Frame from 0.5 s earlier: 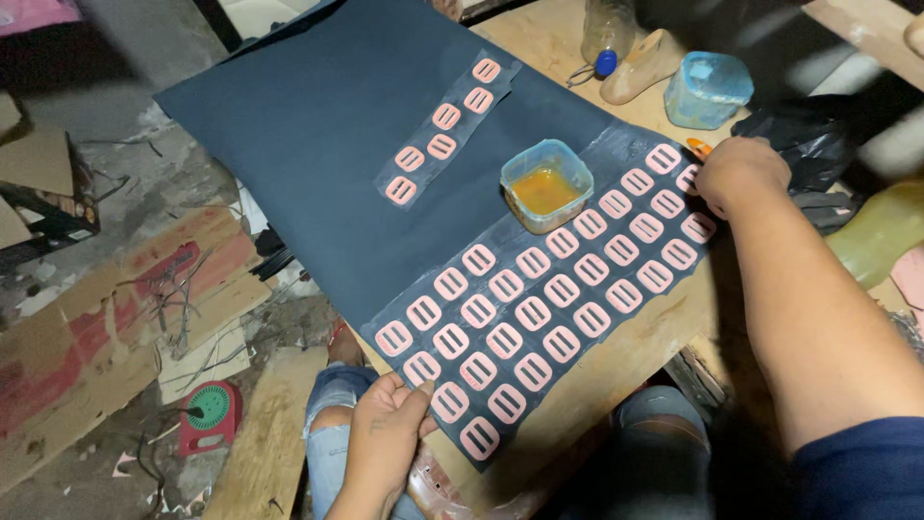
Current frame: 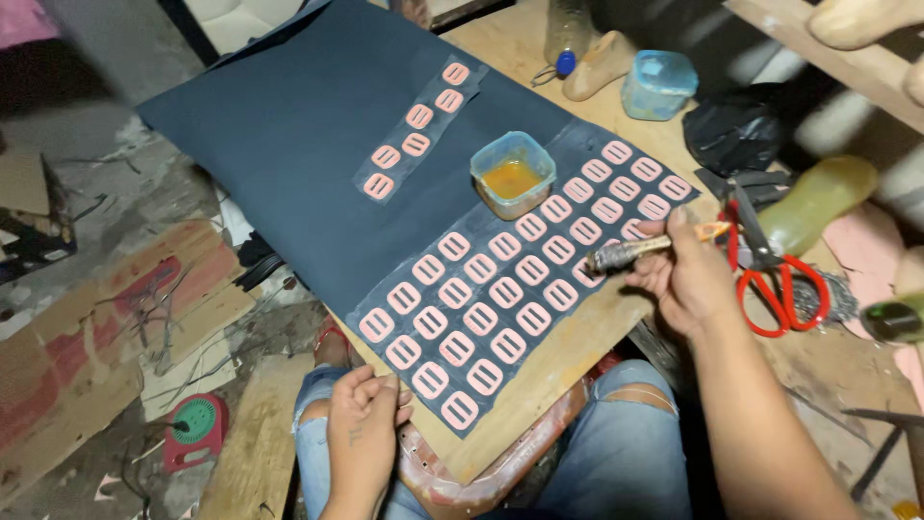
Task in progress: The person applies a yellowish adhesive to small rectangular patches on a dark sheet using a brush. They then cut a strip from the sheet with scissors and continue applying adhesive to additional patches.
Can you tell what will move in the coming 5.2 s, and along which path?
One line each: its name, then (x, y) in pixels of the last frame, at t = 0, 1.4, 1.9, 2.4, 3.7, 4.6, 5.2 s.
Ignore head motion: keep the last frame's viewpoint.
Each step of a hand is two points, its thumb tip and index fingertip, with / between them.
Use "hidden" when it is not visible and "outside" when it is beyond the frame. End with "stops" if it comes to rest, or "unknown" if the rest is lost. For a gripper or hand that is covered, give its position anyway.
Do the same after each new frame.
orange-handled glue toothbrush: (653, 246) (700, 294) stops
small amber bottle with white neck: hidden outside outside outside (513, 366) (523, 381) (530, 383)
yellow bottle cap: hidden outside outside outside (543, 335) (560, 345) (561, 340)
right hand: (677, 210)/(642, 228) outside outside outside (546, 357)/(552, 313) (549, 397)/(537, 383) (555, 393)/(555, 377)

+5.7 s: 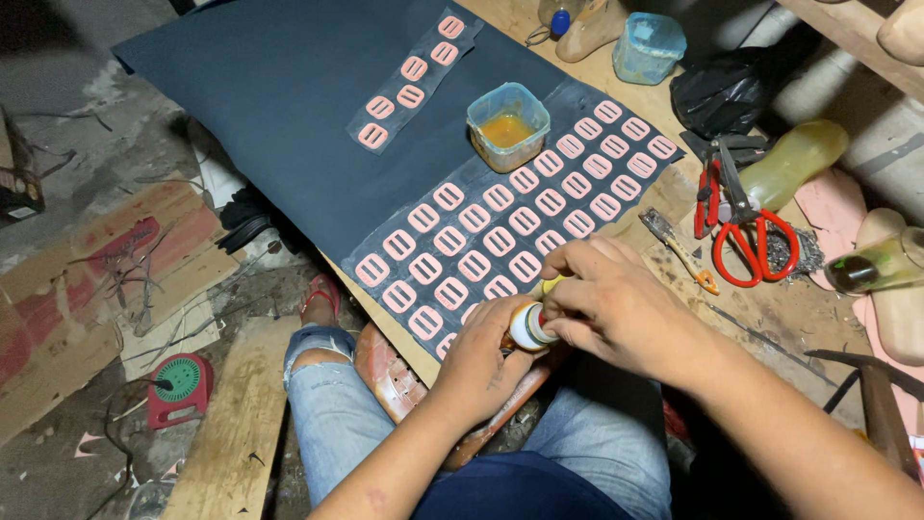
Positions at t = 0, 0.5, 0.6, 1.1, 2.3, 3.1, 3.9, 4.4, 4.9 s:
small amber bottle with white neck: (524, 329) (532, 327) (532, 327) (537, 330) (532, 325) (527, 323) (703, 287) (822, 303) (811, 303)
small red-handled paintbrush: hidden hidden hidden hidden (609, 304) (640, 302) (832, 309) outside outside
left hand: (534, 351)/(531, 302) (538, 347)/(532, 303) (539, 346)/(533, 303) (544, 356)/(540, 310) (532, 346)/(531, 301) (533, 345)/(525, 302) (713, 322)/(709, 274) (830, 336)/(831, 289) (809, 336)/(813, 285)
right hand: (556, 333)/(554, 312) (560, 330)/(554, 316) (566, 330)/(557, 316) (587, 346)/(575, 328) (638, 295)/(627, 295) (685, 301)/(679, 292) (875, 343)/(889, 321) outside outside

